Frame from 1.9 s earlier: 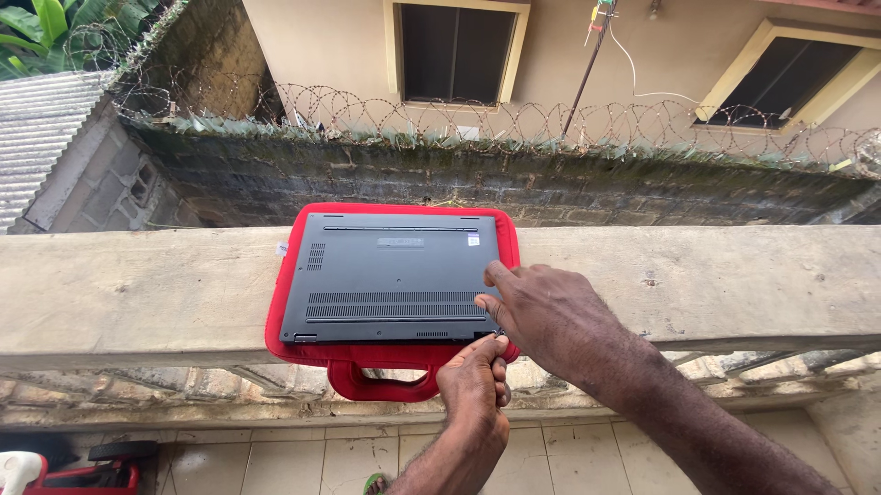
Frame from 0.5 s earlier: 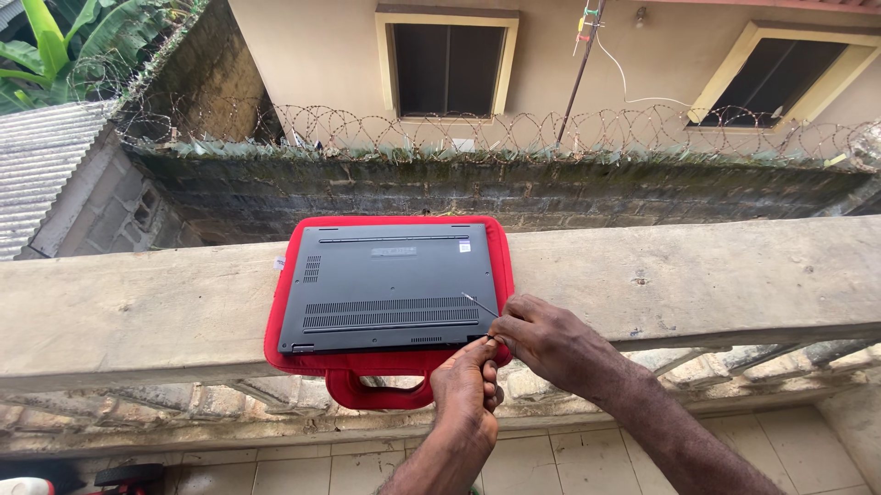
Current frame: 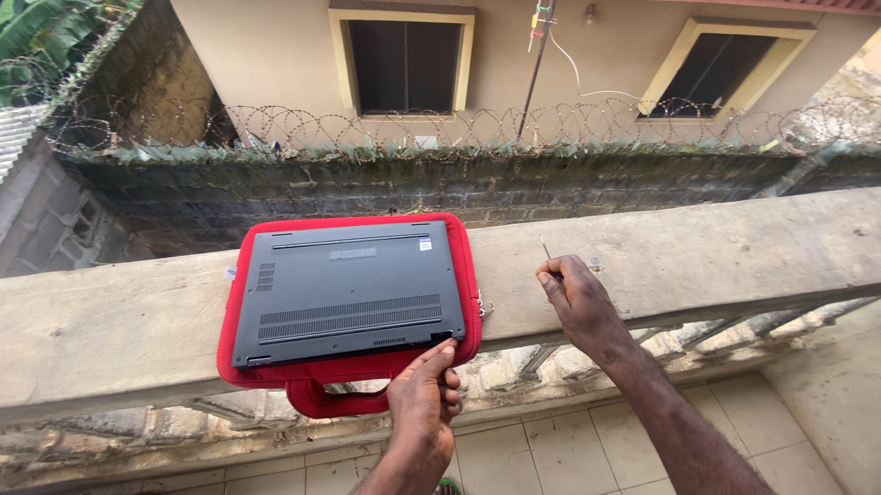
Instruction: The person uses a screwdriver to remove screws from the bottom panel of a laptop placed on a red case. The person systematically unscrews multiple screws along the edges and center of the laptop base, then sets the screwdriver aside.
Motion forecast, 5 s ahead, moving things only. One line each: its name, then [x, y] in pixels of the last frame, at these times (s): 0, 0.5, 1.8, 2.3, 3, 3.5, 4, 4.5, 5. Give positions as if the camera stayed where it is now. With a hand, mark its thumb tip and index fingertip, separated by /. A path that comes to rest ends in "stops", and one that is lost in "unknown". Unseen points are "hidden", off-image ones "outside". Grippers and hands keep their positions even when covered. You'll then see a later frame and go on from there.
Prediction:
small screwdriver with clear handle: [549, 257] [558, 268] [569, 262] [523, 233] [553, 257] [500, 251] [455, 255] [453, 255] [438, 258]
left hand: [449, 353]/[453, 345] [461, 361]/[469, 356] [424, 317]/[421, 304] [435, 301]/[428, 283] [434, 300]/[425, 280] [433, 299]/[436, 280] [426, 304]/[434, 278] stops
right hand: [544, 277]/[545, 278] [554, 286]/[556, 284] [559, 275]/[559, 277] [523, 247]/[519, 242] [542, 273]/[547, 266] [501, 260]/[499, 251] [453, 253]/[464, 245] [453, 250]/[462, 245] [422, 232]/[431, 210]

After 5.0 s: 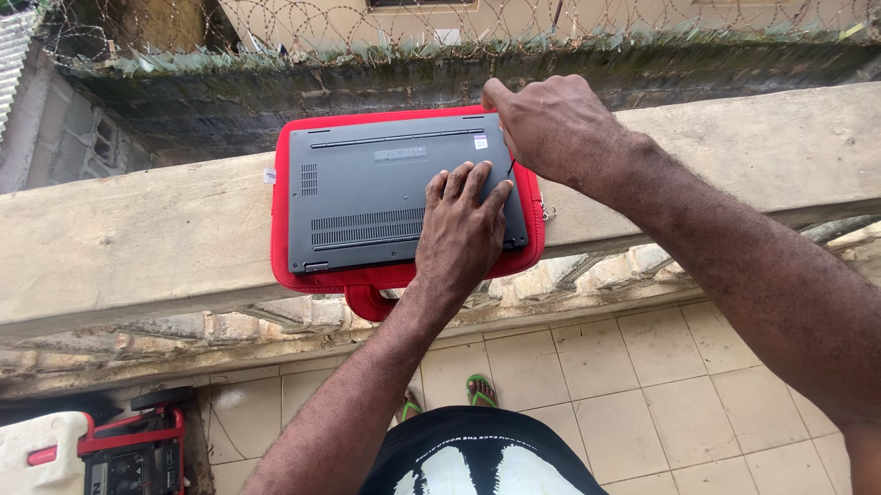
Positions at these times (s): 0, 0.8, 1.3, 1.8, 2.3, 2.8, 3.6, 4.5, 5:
right hand: [497, 128]/[506, 103] [493, 117]/[503, 99] [495, 132]/[504, 105] [488, 134]/[502, 109] [488, 133]/[494, 108] [489, 138]/[494, 109] [488, 131]/[503, 117] [481, 133]/[494, 121] [494, 134]/[515, 134]

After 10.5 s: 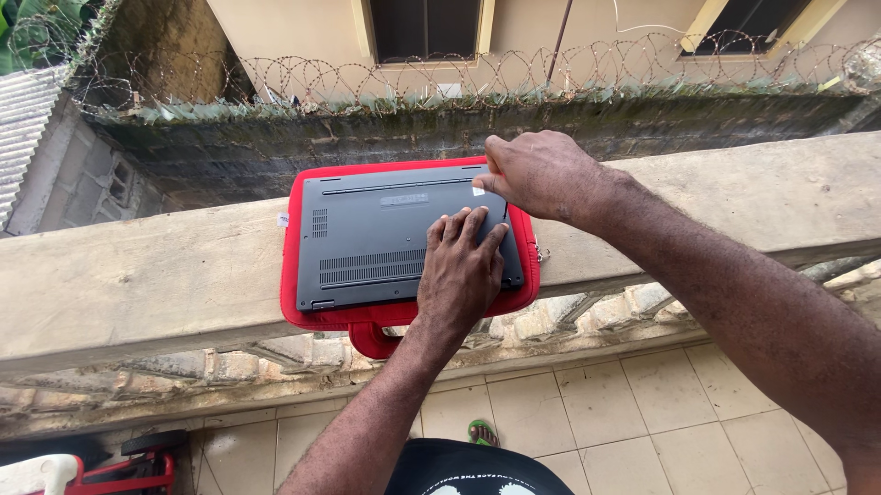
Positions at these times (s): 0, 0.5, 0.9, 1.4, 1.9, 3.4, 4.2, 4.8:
small screwdriver with clear handle: [507, 205] [507, 204] [502, 202] [504, 206] [504, 209] [558, 207] [526, 214] [549, 230]
left hand: [498, 257]/[500, 226] [499, 256]/[501, 225] [491, 255]/[495, 224] [497, 256]/[499, 226] [497, 255]/[500, 225] [500, 259]/[498, 243] [513, 293]/[529, 287] [515, 289]/[532, 290]
right hand: [488, 182]/[504, 169] [483, 178]/[497, 165] [483, 176]/[507, 175] [485, 182]/[505, 175] [488, 182]/[500, 177] [555, 226]/[547, 215] [530, 233]/[519, 225] [551, 224]/[537, 203]

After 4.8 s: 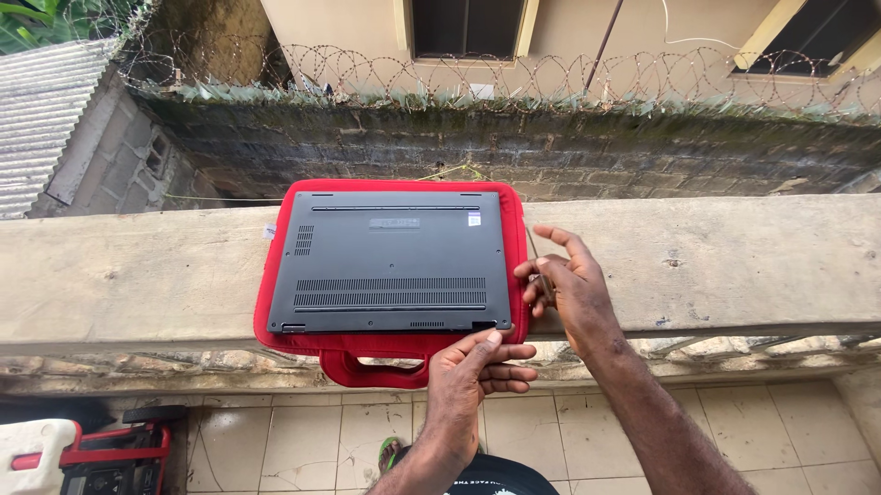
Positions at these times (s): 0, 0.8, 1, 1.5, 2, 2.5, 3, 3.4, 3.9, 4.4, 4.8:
small screwdriver with clear handle: [540, 268] [540, 288] [547, 290] [551, 291] [556, 289] [543, 289] [539, 283] [540, 284] [540, 283] [545, 284] [517, 257]
left hand: [489, 332]/[510, 333] [482, 324]/[509, 335] [485, 326]/[510, 336] [487, 327]/[510, 336] [486, 324]/[509, 335] [487, 324]/[509, 338] [477, 251]/[480, 238] [481, 247]/[488, 243] [486, 250]/[491, 235] [496, 247]/[493, 228] [548, 312]/[563, 288]
right hand: [542, 262]/[531, 236] [527, 269]/[506, 257] [529, 272]/[506, 260] [523, 268]/[504, 260] [519, 262]/[502, 256] [502, 261]/[495, 260] [496, 258]/[493, 259] [496, 259]/[499, 257] [500, 259]/[500, 257] [499, 264]/[503, 258] [516, 252]/[500, 261]

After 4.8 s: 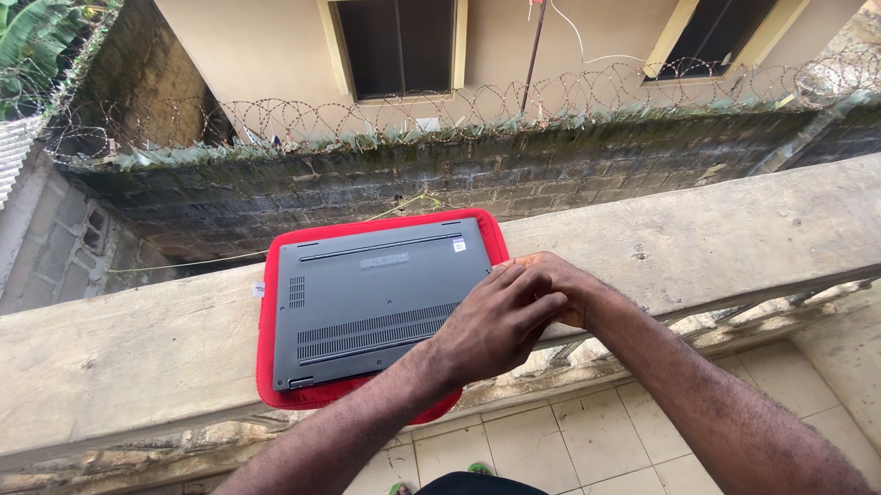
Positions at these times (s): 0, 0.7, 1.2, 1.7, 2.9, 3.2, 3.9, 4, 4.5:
small screwdriver with clear handle: [515, 278] [462, 235] [491, 245] [492, 247] [494, 246] [493, 246] [491, 251] [491, 250] [485, 246]
left hand: [558, 323]/[568, 299] [445, 214]/[440, 198] [496, 231]/[492, 211] [500, 227]/[499, 209] [506, 229]/[506, 210] [507, 229]/[507, 210] [518, 230]/[516, 213] [513, 230]/[518, 207] [498, 239]/[496, 216]
right hand: [510, 274]/[496, 284] [494, 285]/[496, 279] stops

